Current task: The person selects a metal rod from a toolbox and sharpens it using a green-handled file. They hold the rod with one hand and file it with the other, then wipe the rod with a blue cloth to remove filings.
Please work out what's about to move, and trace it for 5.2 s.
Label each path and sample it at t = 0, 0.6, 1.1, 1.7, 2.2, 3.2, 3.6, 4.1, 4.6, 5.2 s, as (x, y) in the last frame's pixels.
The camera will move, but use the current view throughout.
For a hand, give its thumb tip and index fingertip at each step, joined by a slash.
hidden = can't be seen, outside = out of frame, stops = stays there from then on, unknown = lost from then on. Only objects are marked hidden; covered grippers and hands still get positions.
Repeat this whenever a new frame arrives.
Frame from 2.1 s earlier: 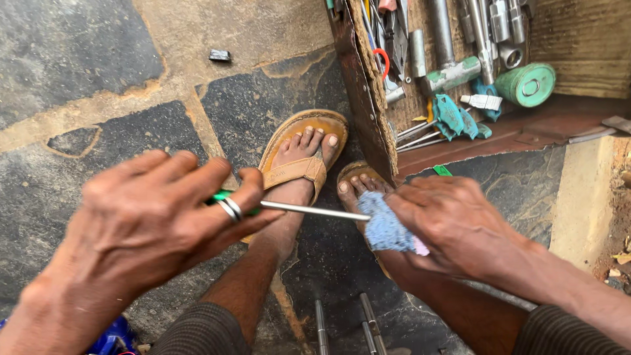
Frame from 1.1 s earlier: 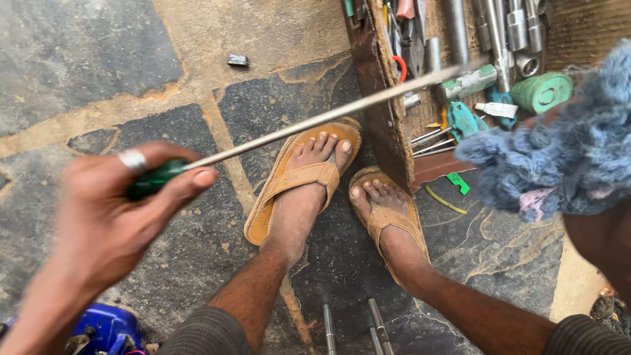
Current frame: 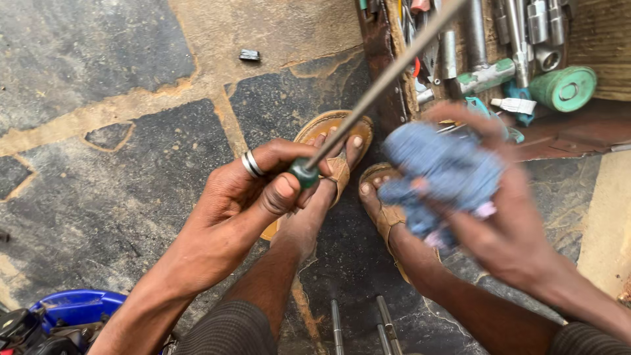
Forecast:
green-handled screwdriver: (360, 108) (446, 128) (350, 83) (322, 92) (305, 101) (269, 115) (254, 115) (246, 134) (241, 133) (249, 125)
blue cloth: (442, 177) (380, 145) (474, 146) (370, 170) (406, 146) (374, 173) (506, 111) (362, 167) (493, 149) (393, 170)
left hand: (299, 189)/(321, 166) (357, 197)/(369, 161) (337, 158)/(353, 121) (343, 171)/(335, 125) (354, 155)/(336, 117) (328, 146)/(314, 124) (306, 139)/(289, 118) (318, 150)/(308, 144) (301, 146)/(279, 130) (304, 142)/(286, 126)
right hand: (423, 191)/(429, 137) (349, 177)/(345, 137) (589, 101)/(471, 126) (336, 214)/(342, 123) (359, 188)/(360, 156) (353, 197)/(340, 163) (436, 112)/(470, 86) (351, 209)/(334, 204) (459, 167)/(487, 138) (373, 208)/(363, 171)

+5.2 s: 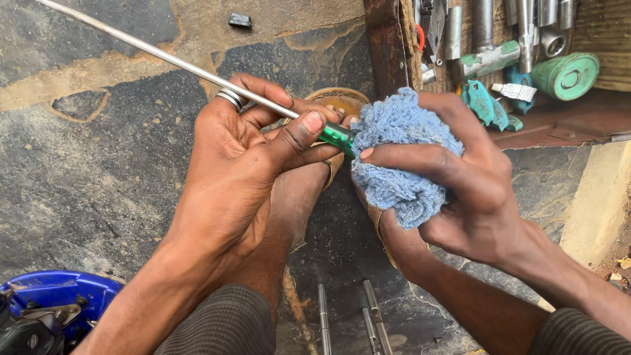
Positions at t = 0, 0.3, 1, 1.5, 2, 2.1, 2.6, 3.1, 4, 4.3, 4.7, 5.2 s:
green-handled screwdriver: (246, 95) (255, 98) (259, 92) (262, 95) (265, 95) (268, 97) (275, 101) (278, 104) (262, 117) (277, 125) (283, 127) (284, 122)
blue cloth: (404, 156) (467, 133) (514, 97) (468, 92) (496, 91) (499, 92) (517, 101) (517, 107) (522, 136) (498, 186) (465, 212) (461, 218)
left hand: (309, 119)/(288, 100) (305, 120)/(286, 99) (333, 128)/(306, 112) (337, 115)/(317, 119) (342, 109)/(319, 117) (336, 114)/(317, 121) (327, 103)/(312, 131) (331, 105)/(318, 128) (300, 89)/(298, 144) (304, 92)/(317, 138) (315, 96)/(302, 152) (320, 91)/(297, 151)
right hand: (377, 196)/(373, 156) (451, 134)/(469, 107) (515, 144)/(528, 88) (483, 126)/(491, 42) (507, 139)/(510, 71) (478, 152)/(487, 81) (332, 242)/(320, 188) (338, 251)/(318, 216) (487, 209)/(475, 180) (481, 259)/(450, 220) (448, 275)/(434, 236) (455, 268)/(430, 244)

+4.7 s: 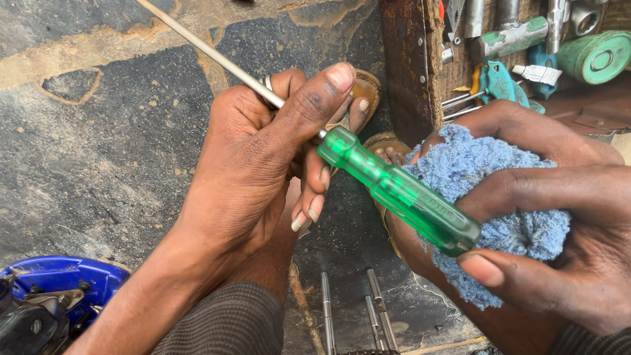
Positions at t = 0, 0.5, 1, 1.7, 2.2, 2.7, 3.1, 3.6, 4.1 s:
green-handled screwdriver: (291, 111) (292, 106) (326, 117) (364, 106) (320, 7) (347, 19) (282, 8) (181, 7) (229, 26)
blue cloth: (488, 207) (483, 213) (421, 237) (522, 238) (358, 217) (335, 228) stops
left hand: (327, 76)/(312, 140) (334, 70)/(306, 140) (380, 137)/(358, 150) (345, 123)/(373, 104) outside outside outside outside/(174, 7) (173, 22)/(201, 34)
right hand: (467, 273)/(452, 231) (475, 266)/(446, 240) (395, 278)/(420, 245) (569, 213)/(494, 243) (382, 258)/(355, 198) (416, 213)/(360, 192) (350, 210)/(357, 250) (389, 204)/(364, 179) (370, 236)/(354, 209)

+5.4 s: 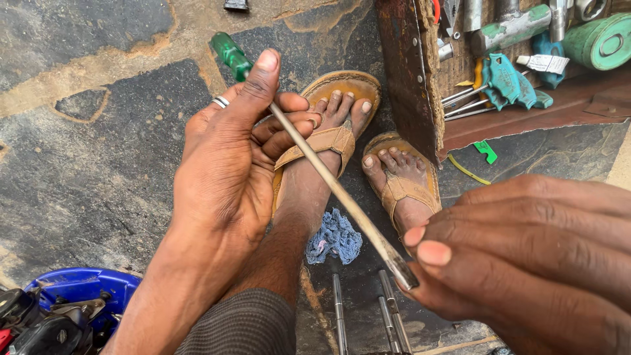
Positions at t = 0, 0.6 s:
green-handled screwdriver: (296, 135) (302, 152)
left hand: (263, 65)/(275, 94) (276, 82)/(278, 105)
right hand: (402, 289)/(413, 253) (398, 304)/(411, 262)

